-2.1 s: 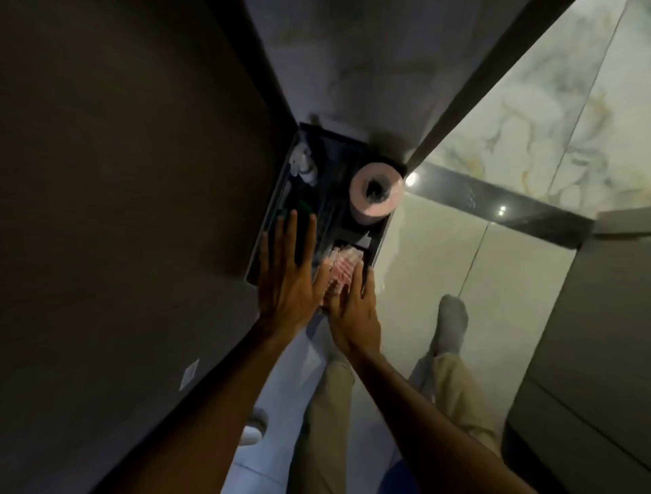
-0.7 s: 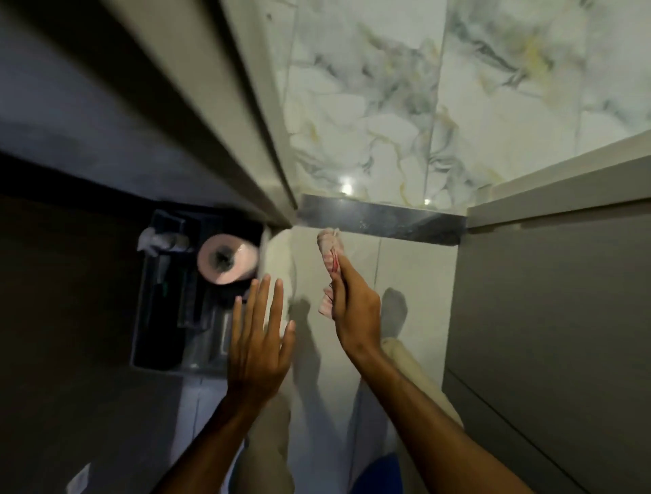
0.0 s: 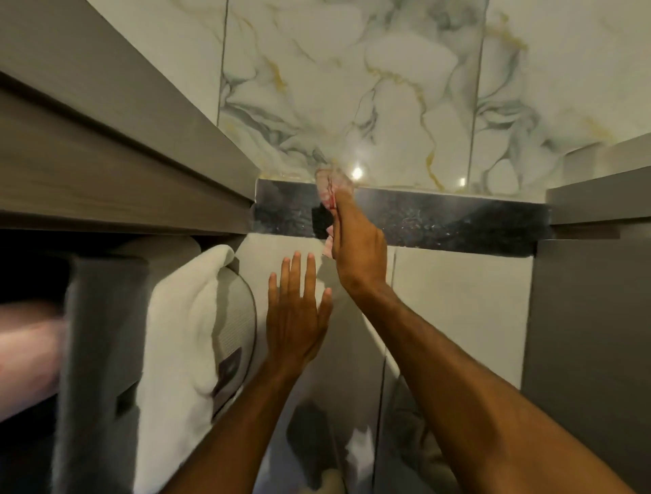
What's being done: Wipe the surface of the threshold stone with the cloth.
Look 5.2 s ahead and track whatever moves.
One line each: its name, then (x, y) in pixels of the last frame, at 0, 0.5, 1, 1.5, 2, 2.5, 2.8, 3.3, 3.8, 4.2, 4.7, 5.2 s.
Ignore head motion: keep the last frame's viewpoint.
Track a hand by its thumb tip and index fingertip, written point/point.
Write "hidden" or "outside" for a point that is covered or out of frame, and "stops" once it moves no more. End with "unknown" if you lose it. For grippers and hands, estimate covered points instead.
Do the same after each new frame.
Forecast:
pink checkered cloth: (332, 204) (308, 206) (309, 184) (286, 190) (297, 200) (283, 225) (290, 189) (334, 202) (361, 199) (384, 205) (363, 215) (399, 226)
left hand: (328, 291)/(309, 264) (314, 284)/(298, 257) (310, 283)/(294, 259) (303, 285)/(284, 260) (304, 282)/(287, 255) (297, 280)/(273, 258) (300, 278)/(276, 255) (317, 281)/(300, 254) (334, 282)/(321, 253) (333, 281)/(322, 253) (336, 283)/(324, 251) (363, 292)/(354, 260)
right hand: (331, 217)/(330, 195) (307, 230)/(312, 201) (292, 205)/(299, 175) (281, 212)/(281, 183) (301, 230)/(297, 203) (291, 250)/(282, 226) (283, 220)/(284, 190) (329, 227)/(332, 198) (351, 228)/(360, 200) (365, 229)/(380, 202) (356, 236)/(364, 208) (392, 252)/(406, 227)

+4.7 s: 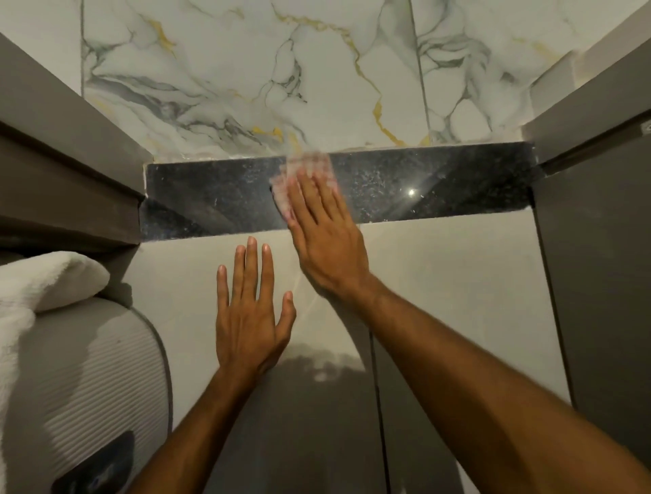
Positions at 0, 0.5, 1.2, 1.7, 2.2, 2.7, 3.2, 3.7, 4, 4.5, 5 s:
pink checkered cloth: (303, 185) (356, 193) (429, 176) (390, 179) (295, 176) (206, 178) (273, 198) (384, 202) (457, 164) (437, 162) (296, 182)
left hand: (285, 293)/(260, 249) (327, 298)/(305, 254) (336, 297)/(317, 253) (320, 310)/(293, 265) (290, 320)/(255, 276) (277, 325)/(240, 286) (280, 326)/(247, 287) (343, 307)/(323, 259) (356, 306)/(339, 258) (353, 306)/(335, 258) (311, 306)/(287, 263)
right hand: (299, 218)/(303, 176) (355, 232)/(365, 193) (405, 198)/(428, 163) (354, 199)/(376, 160) (274, 205)/(285, 161) (200, 219)/(191, 174) (277, 232)/(268, 191) (399, 234)/(402, 194) (441, 184)/(461, 142) (422, 199)/(436, 158) (293, 215)/(296, 172)

